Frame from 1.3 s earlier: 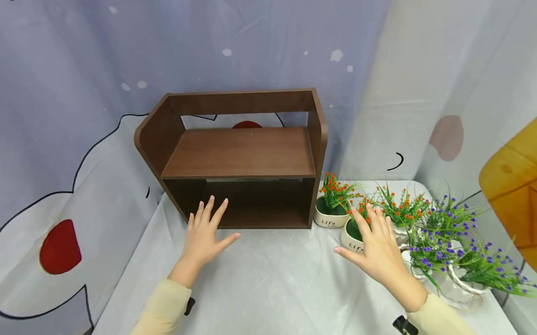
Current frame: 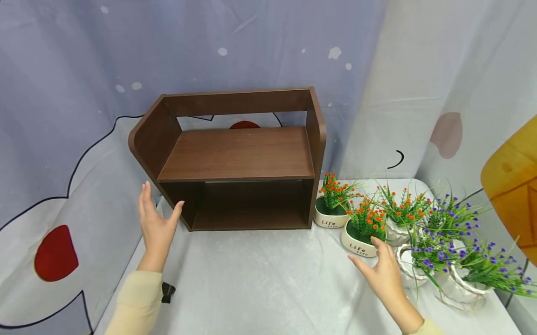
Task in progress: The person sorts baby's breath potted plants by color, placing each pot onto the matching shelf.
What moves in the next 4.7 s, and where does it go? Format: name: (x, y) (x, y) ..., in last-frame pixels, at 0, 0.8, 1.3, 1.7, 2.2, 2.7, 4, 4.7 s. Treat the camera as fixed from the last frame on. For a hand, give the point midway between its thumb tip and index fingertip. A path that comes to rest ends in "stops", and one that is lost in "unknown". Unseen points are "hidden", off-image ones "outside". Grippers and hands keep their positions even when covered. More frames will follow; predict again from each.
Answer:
orange flowers in cream "Life" pot: (362, 234) (362, 234) (364, 233) (361, 233) (360, 234) (359, 235) (351, 241) (339, 242)
left hand: (166, 192) (154, 177) (149, 173) (147, 169) stops
right hand: (357, 246) (371, 245) (367, 236) (367, 236) (366, 238) (364, 240) (357, 246) (346, 247)

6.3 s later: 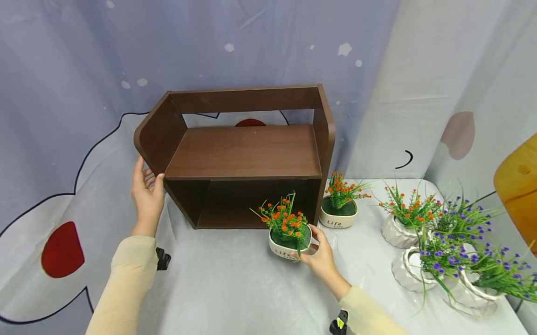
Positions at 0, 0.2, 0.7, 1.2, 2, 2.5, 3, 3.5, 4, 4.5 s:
orange flowers in cream "Life" pot: (289, 234) (284, 232) (265, 225) (246, 221) (228, 212) (227, 206) stops
right hand: (297, 238) (292, 235) (274, 228) (256, 223) (237, 213) (235, 207) (236, 204) (232, 204) (233, 204) (238, 205)

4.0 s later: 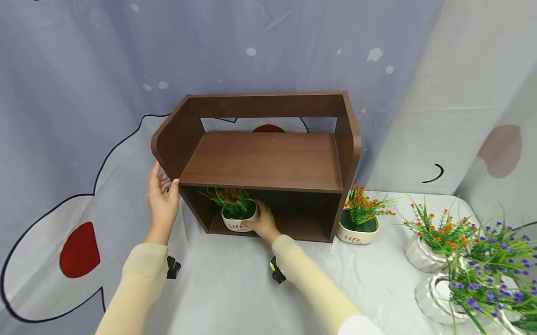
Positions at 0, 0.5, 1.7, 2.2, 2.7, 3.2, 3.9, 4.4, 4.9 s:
right hand: (247, 210) (252, 211) (299, 229) (334, 232) (360, 232) (369, 228) (366, 224) stops

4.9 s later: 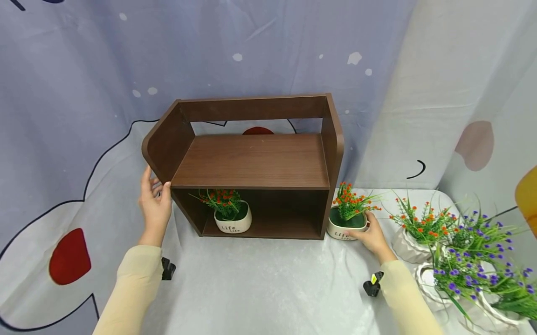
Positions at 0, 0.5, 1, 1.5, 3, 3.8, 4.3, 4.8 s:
orange flowers in cream "Life" pot: (347, 216) (348, 217) (348, 223) (348, 230) (306, 235) (285, 224) (274, 220) (265, 218)
right hand: (351, 219) (351, 221) (351, 227) (352, 235) (310, 242) (289, 228) (278, 223) (269, 223)

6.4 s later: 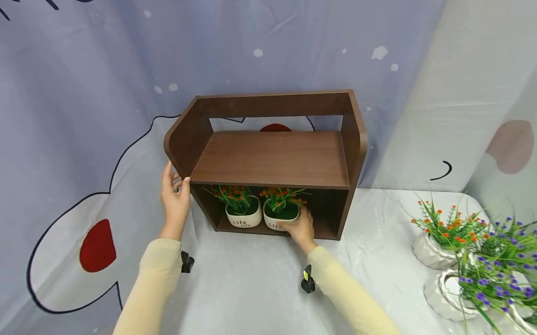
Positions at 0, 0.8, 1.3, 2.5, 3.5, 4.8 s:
right hand: (284, 212) (284, 211) (292, 213) (335, 239) (389, 283) (456, 291)

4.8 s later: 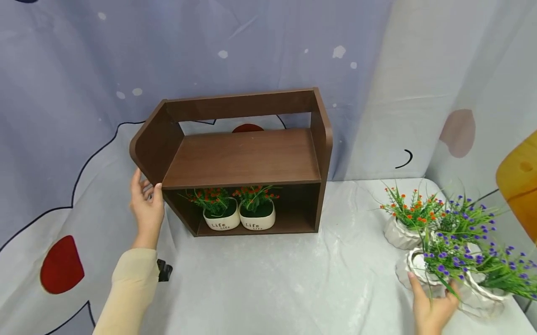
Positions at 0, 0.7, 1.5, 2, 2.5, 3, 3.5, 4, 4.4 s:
purple flowers in white ribbed pot: (426, 264) (426, 264) (426, 264) (426, 264) (424, 264) (418, 263) (415, 263) (406, 258) (401, 253)
right hand: (422, 268) (423, 261) (422, 265) (423, 266) (420, 262) (409, 271) (409, 273) (402, 264) (397, 260)

